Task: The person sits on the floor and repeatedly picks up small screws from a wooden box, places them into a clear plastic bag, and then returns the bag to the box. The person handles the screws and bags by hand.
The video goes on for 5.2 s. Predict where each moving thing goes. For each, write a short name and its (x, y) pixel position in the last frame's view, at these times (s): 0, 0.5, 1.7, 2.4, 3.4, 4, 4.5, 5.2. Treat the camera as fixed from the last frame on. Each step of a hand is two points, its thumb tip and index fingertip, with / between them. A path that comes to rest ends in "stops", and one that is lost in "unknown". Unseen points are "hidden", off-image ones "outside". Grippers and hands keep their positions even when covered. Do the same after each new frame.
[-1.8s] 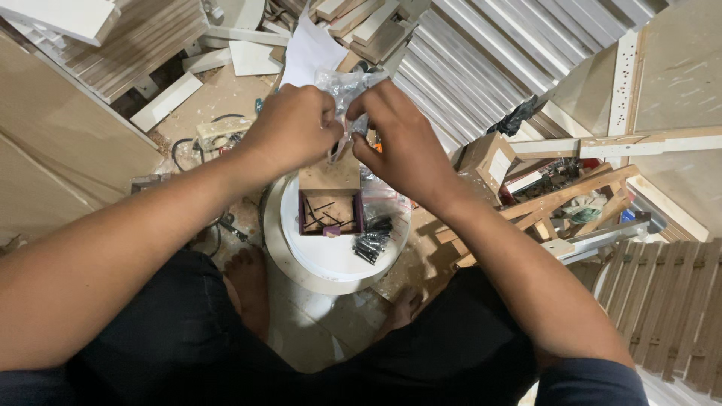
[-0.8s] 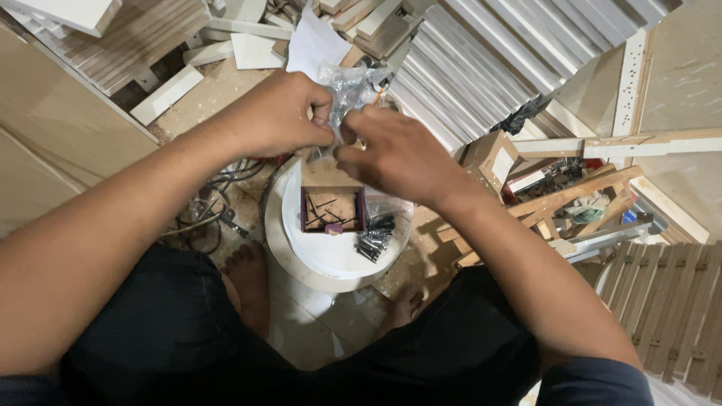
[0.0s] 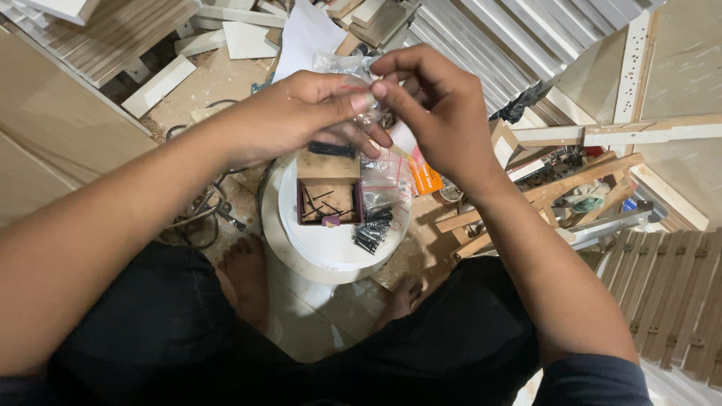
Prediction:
clear zip bag with black screws: (342, 122) (346, 95) (366, 133) (385, 177) (380, 199) stops
clear zip bag with red seal: hidden hidden hidden hidden hidden hidden (401, 147) (418, 132)
left hand: (370, 101)/(392, 101) (354, 53)/(338, 63) (383, 102)/(368, 106) (373, 169)/(380, 174) (343, 156)/(342, 156) (353, 147)/(350, 149) (350, 144)/(352, 148) (420, 125)/(413, 84)
right hand: (375, 87)/(377, 71) (382, 78)/(386, 88) (386, 115)/(396, 121) (405, 178)/(398, 175) (414, 165)/(418, 144) (409, 164)/(405, 153) (408, 163)/(405, 160) (402, 115)/(397, 112)

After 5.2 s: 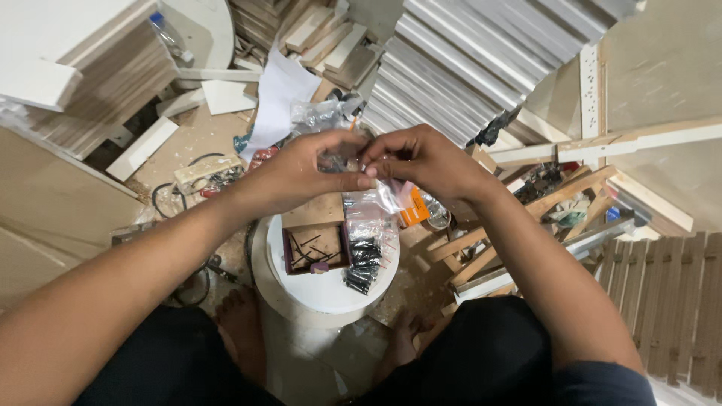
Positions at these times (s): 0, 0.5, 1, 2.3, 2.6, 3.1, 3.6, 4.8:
clear zip bag with red seal: (381, 186) (354, 153) (357, 164) (332, 199) (319, 199) (286, 180) (295, 180) (286, 180)
left hand: (377, 185)/(371, 143) (334, 151)/(334, 143) (353, 150)/(340, 169) (327, 187)/(331, 197) (332, 219)/(335, 194) (298, 197)/(304, 182) (300, 201)/(312, 181) (293, 199)/(303, 179)
right hand: (366, 171)/(360, 169) (359, 155)/(364, 143) (343, 166)/(365, 160) (332, 215)/(342, 218) (326, 207)/(326, 214) (318, 232)/(313, 228) (304, 271)/(306, 262) (316, 274)/(308, 257)

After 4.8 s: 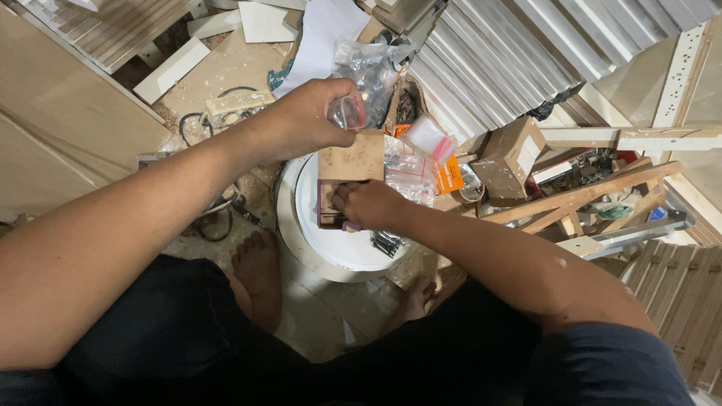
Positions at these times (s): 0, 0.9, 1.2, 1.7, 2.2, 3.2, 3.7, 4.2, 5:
clear zip bag with red seal: (344, 114) (343, 111) (337, 110) (338, 115) (375, 151) (385, 156) stops
bunch of black screws: (338, 205) (347, 203) (348, 192) (387, 144) (431, 147) (458, 140) (448, 145) (436, 137) (441, 125)
left hand: (349, 137)/(362, 116) (353, 137)/(367, 116) (357, 136)/(360, 116) (348, 146)/(364, 118) (402, 182)/(420, 141) (401, 193)/(423, 161) (403, 194)/(423, 164) (405, 194)/(424, 163) (408, 193)/(429, 161)
right hand: (346, 221)/(340, 202) (351, 208)/(350, 201) (353, 199)/(349, 189) (396, 148)/(381, 143) (408, 149)/(398, 141) (424, 141)/(409, 129) (417, 147)/(409, 134) (412, 145)/(409, 128) (417, 136)/(413, 113)

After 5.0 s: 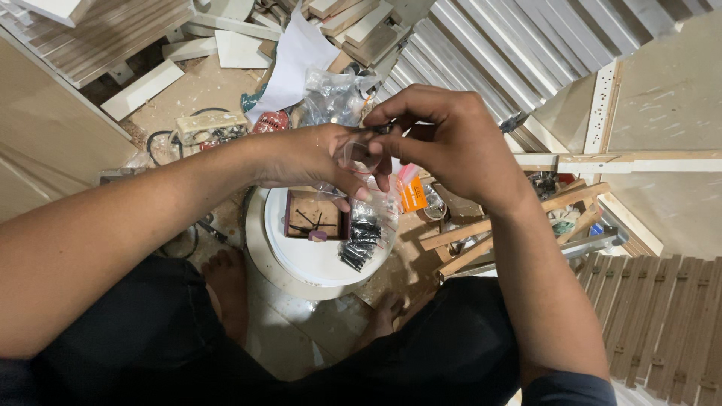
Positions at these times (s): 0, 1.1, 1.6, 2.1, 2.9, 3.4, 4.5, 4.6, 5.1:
clear zip bag with red seal: (347, 165) (346, 164) (347, 163) (347, 164) (345, 169) (337, 163) (305, 126) stops
bunch of black screws: (384, 129) (396, 144) (379, 138) (373, 137) (325, 195) (323, 184) (290, 153) stops
few black screws: (311, 220) (311, 220) (311, 220) (311, 220) (311, 220) (311, 220) (310, 224) (312, 221) (341, 170)
left hand: (367, 200)/(386, 173) (365, 200)/(380, 172) (364, 198)/(383, 171) (368, 191)/(390, 171) (370, 196)/(385, 182) (360, 189)/(372, 171) (332, 141)/(335, 131) (327, 141)/(332, 131) (328, 143)/(328, 130)
right hand: (370, 145)/(367, 125) (368, 156)/(357, 142) (371, 143)/(365, 137) (378, 132)/(366, 124) (374, 126)/(372, 118) (397, 82)/(397, 75) (322, 223)/(307, 210) (319, 229)/(313, 211) (349, 174)/(351, 167)

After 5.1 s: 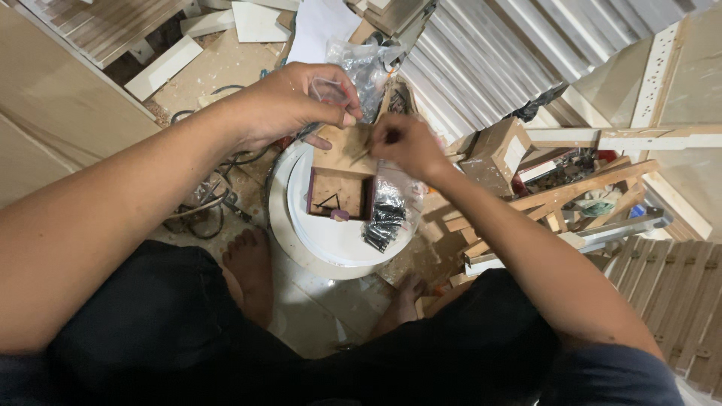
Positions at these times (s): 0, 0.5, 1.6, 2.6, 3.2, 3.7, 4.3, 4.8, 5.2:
clear zip bag with red seal: (324, 104) (357, 134) (360, 140) (403, 66) (395, 38) (403, 44) (404, 45) (416, 36) (398, 35)
bunch of black screws: (308, 131) (335, 159) (348, 171) (404, 90) (404, 66) (408, 62) (412, 59) (421, 59) (394, 78)
few black screws: (367, 150) (383, 109) hidden hidden hidden hidden hidden hidden hidden
left hand: (353, 122)/(353, 108) (377, 162)/(395, 136) (380, 148)/(408, 132) (415, 95)/(420, 108) (407, 90)/(414, 92) (406, 97)/(409, 87) (408, 75)/(410, 71) (413, 66)/(418, 59) (399, 34)/(416, 32)
right hand: (373, 154)/(375, 146) (391, 103)/(396, 104) (399, 121)/(395, 114) (416, 80)/(419, 78) (423, 77)/(436, 36) (423, 74)/(430, 59) (432, 74)/(434, 57) (446, 58)/(446, 50) (420, 55)/(426, 45)

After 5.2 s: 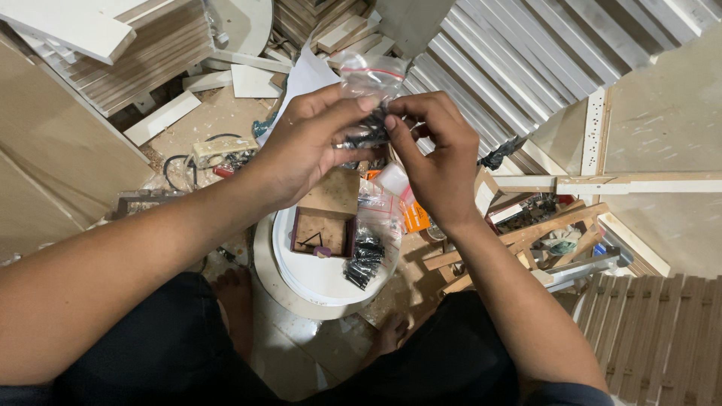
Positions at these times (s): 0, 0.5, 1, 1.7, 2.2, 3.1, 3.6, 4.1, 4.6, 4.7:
clear zip bag with red seal: (370, 99) (363, 93) (356, 98) (368, 102) (384, 90) (386, 75) (373, 84) (373, 79) (390, 100) (393, 98)
bunch of black screws: (368, 131) (365, 128) (367, 132) (376, 129) (381, 118) (379, 109) (366, 119) (374, 108) (402, 120) (401, 118)
left hand: (370, 98)/(385, 97) (357, 85)/(380, 86) (372, 109)/(379, 102) (388, 137)/(391, 123) (384, 131)/(396, 111) (361, 85)/(380, 84) (361, 97)/(372, 80) (363, 93)/(352, 95) (381, 115)/(374, 122) (377, 104)/(381, 111)
right hand: (388, 114)/(393, 106) (387, 122)/(392, 117) (390, 116)/(389, 117) (407, 125)/(404, 108) (405, 126)/(402, 120) (409, 114)/(405, 105) (387, 130)/(389, 110) (400, 118)/(406, 110) (383, 128)/(382, 117) (390, 125)/(386, 117)

